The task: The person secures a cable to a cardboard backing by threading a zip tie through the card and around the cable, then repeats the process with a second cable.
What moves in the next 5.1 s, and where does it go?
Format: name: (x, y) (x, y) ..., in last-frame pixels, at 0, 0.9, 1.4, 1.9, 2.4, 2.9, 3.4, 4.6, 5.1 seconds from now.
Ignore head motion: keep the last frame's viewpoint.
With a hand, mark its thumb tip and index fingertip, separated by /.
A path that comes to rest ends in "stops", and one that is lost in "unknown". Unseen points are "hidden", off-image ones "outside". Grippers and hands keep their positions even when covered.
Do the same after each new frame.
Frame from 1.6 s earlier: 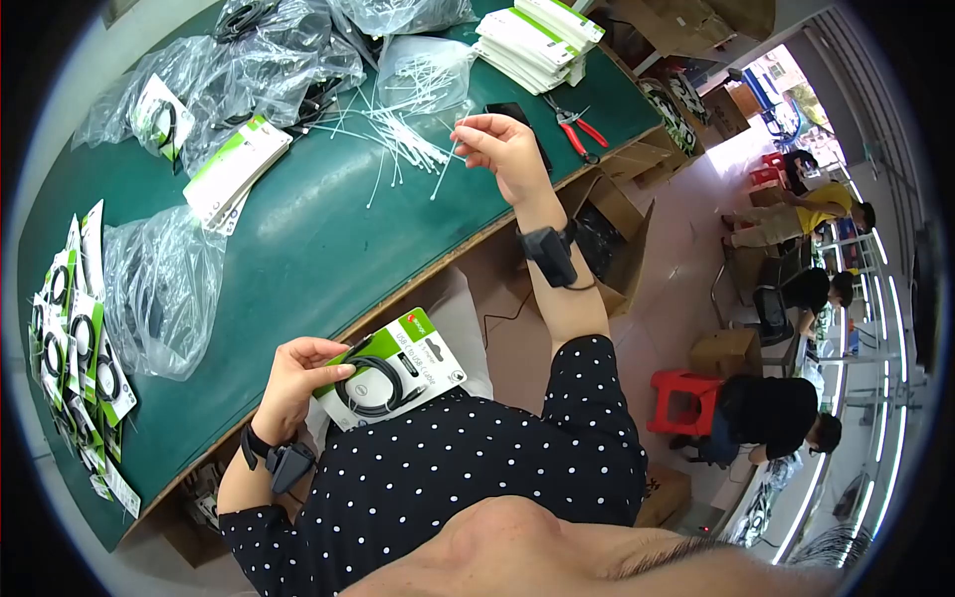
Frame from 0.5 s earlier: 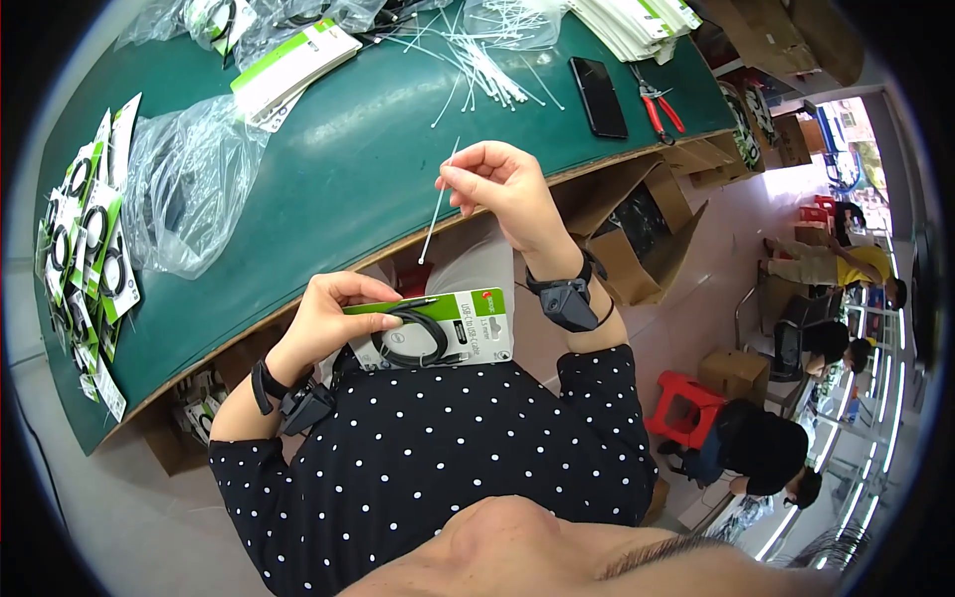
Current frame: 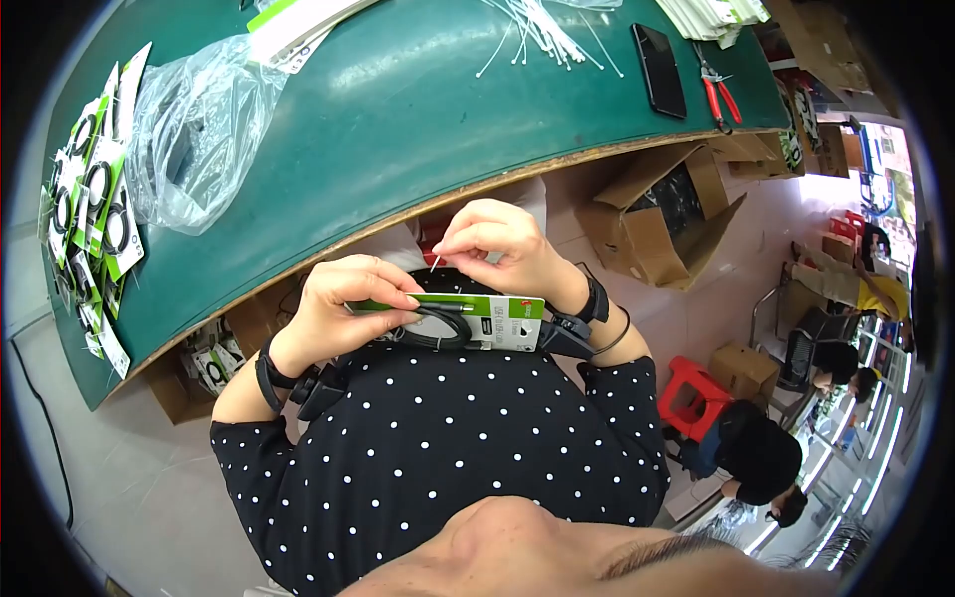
green and white card with coiled black cable: (452, 321) (460, 319) (459, 322) (460, 319) (451, 312) (447, 310) (449, 309) (430, 194) (435, 190)
white zip tie: (436, 263) (439, 299) (434, 300) (435, 300) (425, 299) (420, 298) (421, 294) (409, 222) (408, 222)
left hand: (407, 318)/(409, 305) (414, 328)/(418, 316) (411, 331)/(417, 319) (415, 327)/(419, 314) (413, 317)/(415, 302) (411, 312)/(409, 297) (415, 307)/(411, 293) (393, 240)/(402, 229) (393, 231)/(404, 218)
right hand: (450, 253)/(443, 250) (449, 294)/(448, 290) (447, 298)/(443, 292) (448, 302)/(442, 293) (447, 302)/(439, 293) (450, 305)/(438, 299) (449, 298)/(437, 286) (427, 265)/(427, 262) (439, 287)/(436, 277)

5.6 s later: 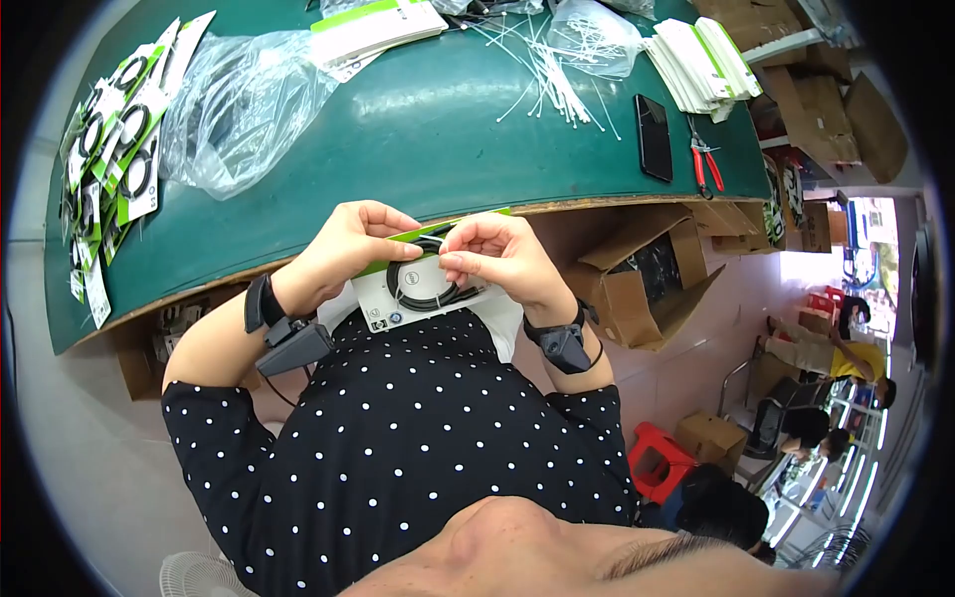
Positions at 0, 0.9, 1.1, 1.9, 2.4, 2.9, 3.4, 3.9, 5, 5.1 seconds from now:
green and white card with coiled black cable: (425, 278) (419, 309) (418, 309) (422, 307) (422, 309) (421, 308) (422, 310) (423, 312) (447, 264) (451, 261)
white zip tie: (436, 252) (416, 272) (417, 269) (418, 271) (418, 276) (417, 274) (423, 272) (424, 272) (423, 274) (431, 254)
left hand: (417, 249)/(414, 231) (413, 279)/(417, 273) (412, 277)/(418, 272) (412, 277)/(421, 271) (412, 279)/(421, 273) (413, 276)/(420, 269) (416, 281)/(423, 273) (417, 283)/(425, 275) (410, 280)/(416, 258) (409, 273)/(419, 252)
right hand: (447, 260)/(444, 254) (429, 279)/(427, 273) (427, 279)/(429, 273) (428, 283)/(430, 278) (429, 287)/(430, 278) (429, 285)/(430, 277) (434, 285)/(438, 278) (436, 284)/(440, 277) (449, 291)/(442, 288) (453, 286)/(443, 282)

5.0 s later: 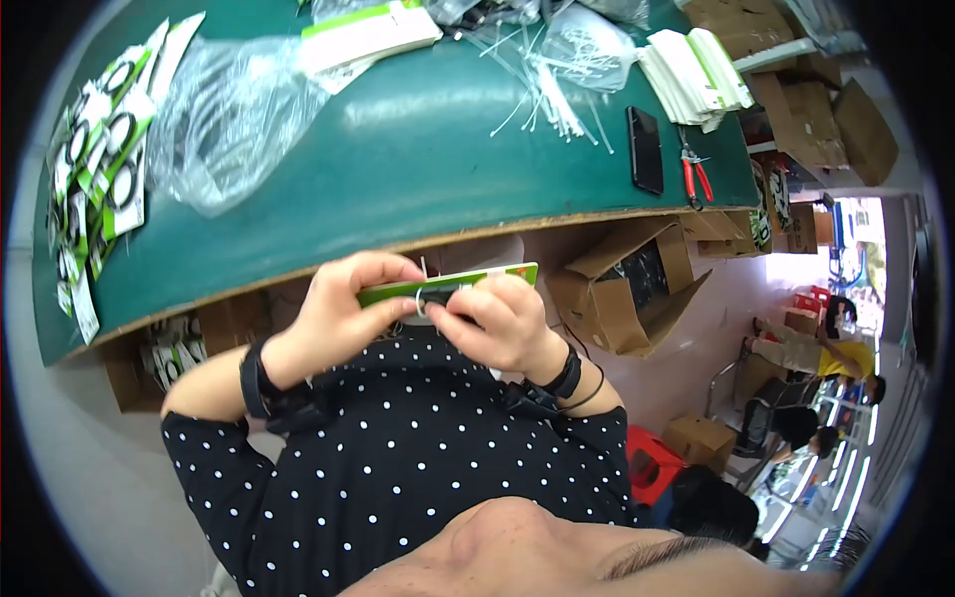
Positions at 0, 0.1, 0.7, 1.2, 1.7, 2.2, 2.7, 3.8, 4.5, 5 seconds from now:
green and white card with coiled black cable: (445, 288) (450, 287) (443, 248) (415, 281) (409, 313) (411, 312) (418, 312) stops
white zip tie: (421, 298) (429, 279) (416, 173) (415, 241) (409, 263) (412, 264) (419, 265) stops
left hand: (407, 304)/(414, 282) (408, 299)/(418, 280) (380, 292)/(395, 294) (400, 261)/(397, 235) (402, 281)/(403, 267) (400, 280)/(404, 263) (405, 282)/(411, 264) (408, 284)/(412, 267) stops
right hand: (447, 314)/(441, 313) (451, 311)/(442, 308) (433, 310)/(420, 311) (429, 255)/(433, 246) (421, 269)/(427, 262) (424, 268)/(429, 264) (431, 268)/(438, 264) (434, 272)/(437, 270) stops

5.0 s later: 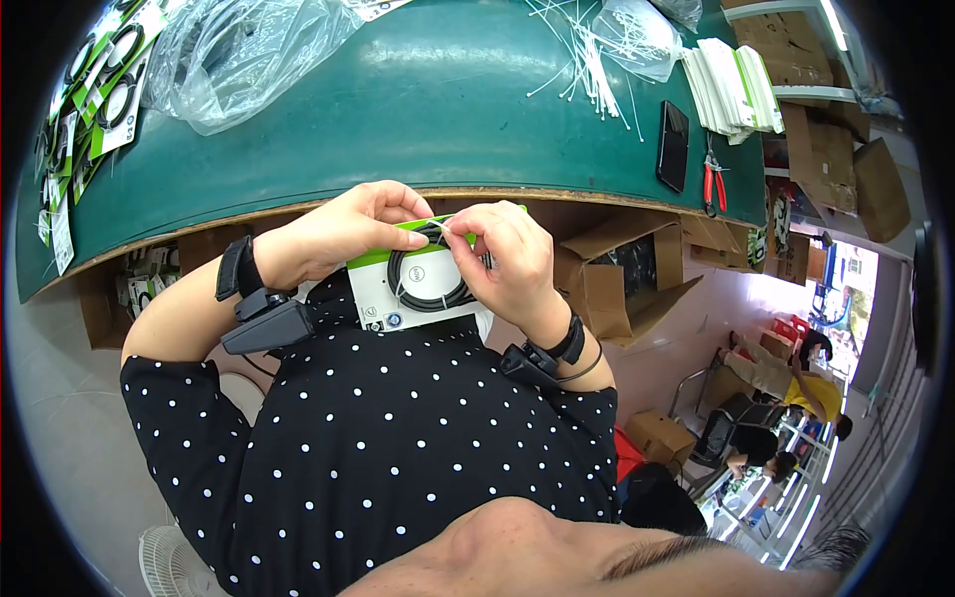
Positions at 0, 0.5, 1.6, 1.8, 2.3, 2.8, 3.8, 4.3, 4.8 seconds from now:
white zip tie: (439, 224) (441, 228) (433, 228) (434, 225) (428, 232) stops
right hand: (454, 231)/(463, 229) (457, 233)/(465, 232) (450, 236)/(455, 235) (453, 241)/(457, 238) (441, 240)/(445, 236) (442, 246)/(447, 242) (443, 262)/(444, 259) (439, 254)/(440, 252) (439, 251)/(439, 247)

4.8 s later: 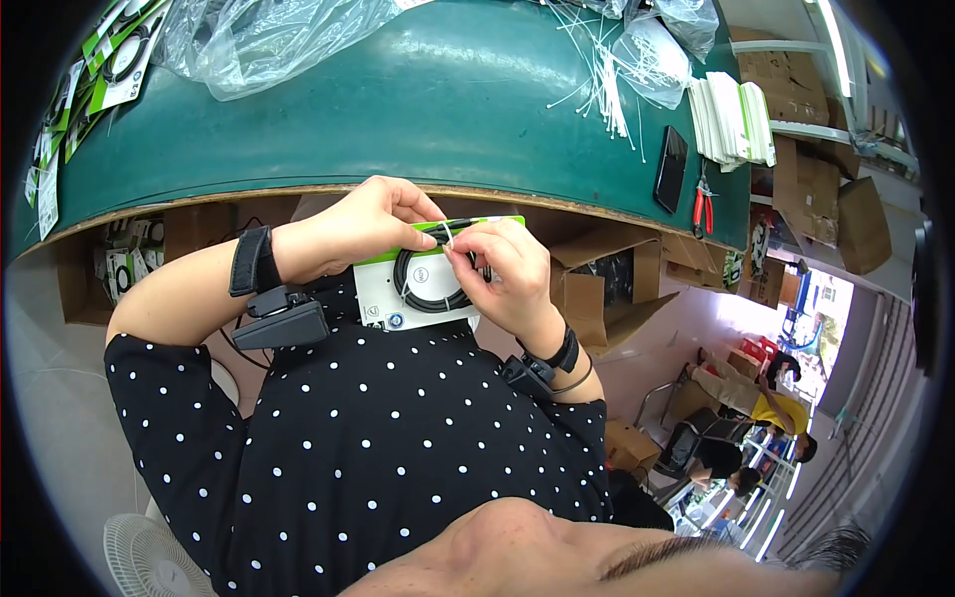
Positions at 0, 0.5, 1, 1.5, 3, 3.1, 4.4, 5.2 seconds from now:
green and white card with coiled black cable: (433, 273) (434, 274) (430, 277) (504, 222) (509, 149) (499, 155) (485, 101) (483, 103)
white zip tie: (448, 234) (442, 237) (440, 233) (468, 174) (471, 121) (471, 124) (441, 85) (440, 100)
right hand: (458, 249)/(463, 246) (452, 255)/(459, 249) (451, 251)/(457, 240) (518, 218)/(520, 183) (632, 136)/(644, 125) (599, 125)/(618, 106) (578, 114)/(614, 111) (502, 148)/(504, 140)

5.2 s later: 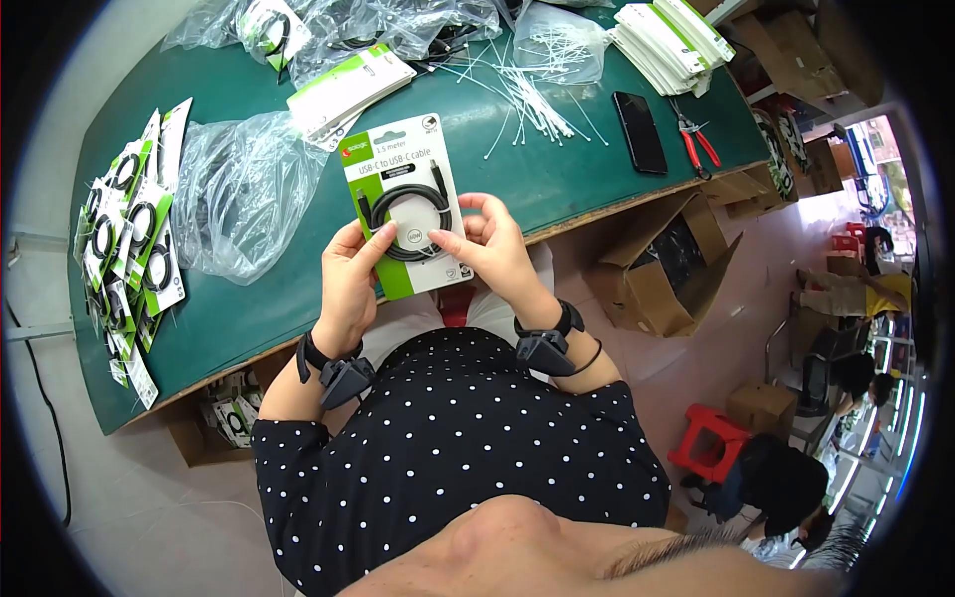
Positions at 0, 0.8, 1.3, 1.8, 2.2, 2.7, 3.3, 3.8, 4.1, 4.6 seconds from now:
green and white card with coiled black cable: (406, 207) (347, 260) (400, 341) (424, 359) (441, 374) (448, 380) (424, 374) (390, 257) (401, 247) (418, 239)
white zip tie: (372, 227) (332, 290) (363, 281) (389, 303) (404, 326) (412, 336) (399, 291) (385, 274) (379, 266) (388, 257)
white zip tie: (498, 134) (491, 136) (476, 154) (479, 189) (469, 263) (462, 277) (453, 293) (471, 332) (464, 328) (460, 310)
left hand: (389, 228)/(392, 216) (362, 305)/(360, 280) (391, 329)/(394, 307) (419, 348)/(425, 324) (428, 356)/(439, 341) (435, 364)/(448, 350) (429, 350)/(437, 335) (395, 290)/(404, 267) (401, 280)/(412, 259) (408, 264)/(423, 256)
right hand: (439, 231)/(445, 220) (483, 128)/(493, 133) (500, 166)/(503, 163) (486, 197)/(480, 190) (485, 253)/(480, 250) (478, 278)/(468, 274) (472, 288)/(462, 284) (449, 321)/(448, 311) (442, 310)/(440, 296) (455, 303)/(442, 281)

